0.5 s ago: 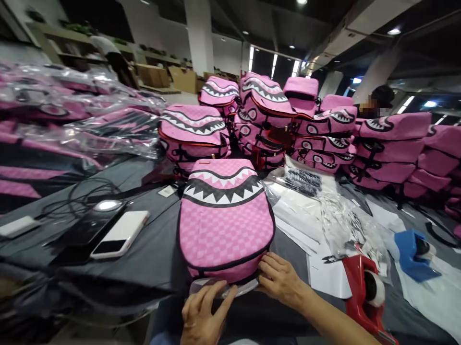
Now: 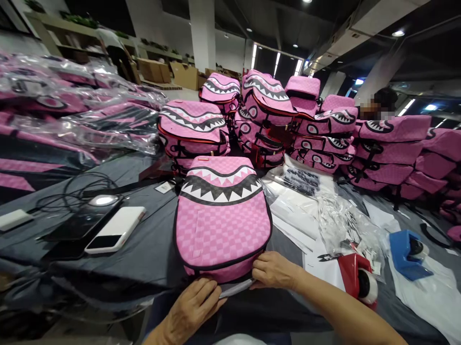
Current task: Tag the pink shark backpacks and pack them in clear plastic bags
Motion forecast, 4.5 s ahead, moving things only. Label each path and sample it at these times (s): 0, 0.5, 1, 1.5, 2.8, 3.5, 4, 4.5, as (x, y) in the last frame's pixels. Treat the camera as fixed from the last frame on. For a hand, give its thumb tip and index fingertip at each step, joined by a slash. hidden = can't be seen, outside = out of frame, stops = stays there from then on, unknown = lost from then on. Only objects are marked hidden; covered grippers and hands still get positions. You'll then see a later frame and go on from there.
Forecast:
pink shark backpack: (223, 218) (217, 202) (223, 205) (222, 206) (224, 213) (223, 219) (222, 221) (223, 217)
translucent white handle wrap: (234, 287) (226, 259) (243, 233) (234, 249) (237, 274) (232, 286) (232, 287) (239, 286)
left hand: (219, 291)/(222, 291) (203, 272)/(210, 256) (204, 240)/(221, 235) (197, 241)/(215, 234) (205, 274)/(228, 274) (204, 296)/(211, 289) (203, 285)/(221, 273) (217, 289)/(225, 297)
right hand: (246, 292)/(257, 277) (249, 255)/(257, 249) (269, 224)/(271, 235) (257, 247)/(260, 247) (257, 260)/(258, 268) (251, 285)/(245, 277) (248, 273)/(252, 276) (250, 279)/(254, 274)

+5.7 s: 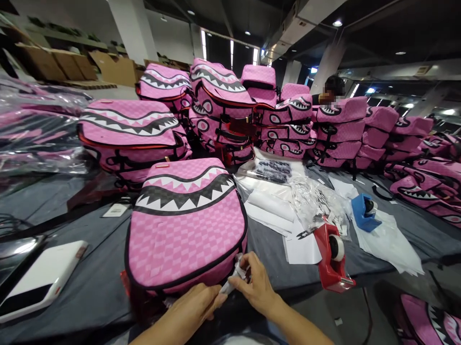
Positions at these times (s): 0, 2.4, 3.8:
pink shark backpack: (187, 230) (204, 211) (203, 216)
translucent white handle wrap: (232, 278) (250, 251) (249, 252)
left hand: (225, 297)/(217, 312) (238, 275)/(242, 263) (244, 272)/(245, 268)
right hand: (235, 281)/(243, 271) (349, 270)/(346, 281) (238, 262)/(234, 268)

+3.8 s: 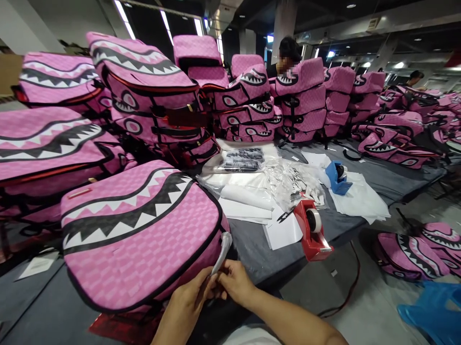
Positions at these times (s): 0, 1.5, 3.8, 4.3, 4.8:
pink shark backpack: (144, 240) (147, 239) hidden (89, 288) (89, 288)
red hang tag: (122, 328) (122, 328) (122, 328) (122, 328) (218, 275)
small white tissue sheet: hidden hidden (279, 233) (280, 231) (251, 256)
left hand: (215, 281)/(220, 273) (220, 267)/(225, 277) unknown
right hand: (207, 273)/(210, 276) (227, 228)/(227, 239) (260, 236)/(262, 235) (275, 231)/(279, 233) (251, 253)/(255, 257)

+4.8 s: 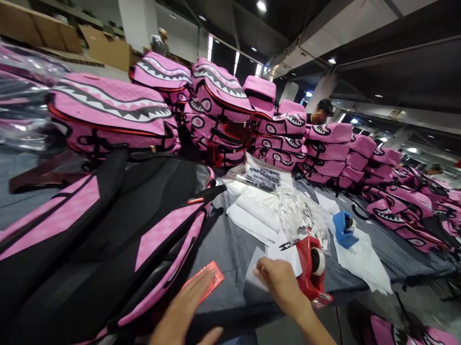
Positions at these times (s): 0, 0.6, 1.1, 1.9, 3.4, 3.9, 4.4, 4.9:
red hang tag: (204, 284) (187, 298) outside outside outside hidden hidden hidden
small white tissue sheet: (258, 270) (231, 321) (204, 331) outside (128, 342) outside outside outside
left hand: (225, 319)/(219, 278) (207, 339)/(211, 328) (130, 339)/(144, 318) outside (120, 332)/(125, 322) outside/(122, 337) (130, 328)/(132, 329) (121, 341)/outside
right hand: (256, 269)/(257, 274) (232, 288)/(232, 296) outside (170, 296)/(179, 303) (150, 305)/(154, 309) outside outside (126, 341)/outside

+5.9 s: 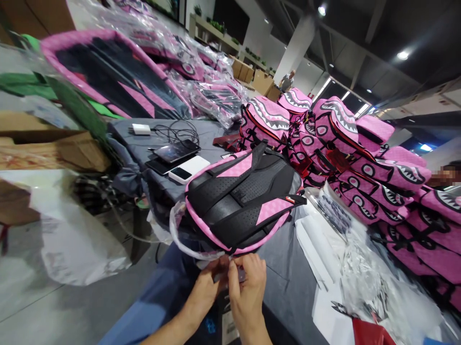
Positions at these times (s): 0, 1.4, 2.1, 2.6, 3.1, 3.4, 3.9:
red hang tag: (227, 316) hidden hidden hidden (231, 300) (231, 300) (231, 308)
small white tissue sheet: (234, 270) hidden hidden (237, 275) (235, 279) stops
right hand: (236, 263)/(231, 271) outside outside (238, 281)/(236, 290) (239, 268)/(239, 268) (247, 273)/(241, 282) (241, 274)/(237, 268)

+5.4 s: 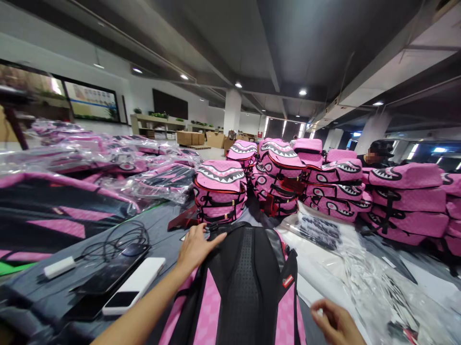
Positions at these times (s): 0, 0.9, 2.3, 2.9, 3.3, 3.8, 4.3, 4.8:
pink shark backpack: (238, 287) (242, 276) (243, 259) (243, 267) (239, 282) (243, 260) (234, 303) (235, 295)
left hand: (220, 236)/(208, 231) (231, 223)/(226, 224) (288, 239)/(294, 223) (272, 241)/(284, 242) unknown
right hand: (303, 317)/(303, 321) (236, 298)/(235, 295) (285, 233)/(290, 232) (282, 223)/(289, 218) (258, 231)/(264, 224) (256, 240)/(260, 228) (256, 272)/(255, 255) (251, 242)/(256, 239)

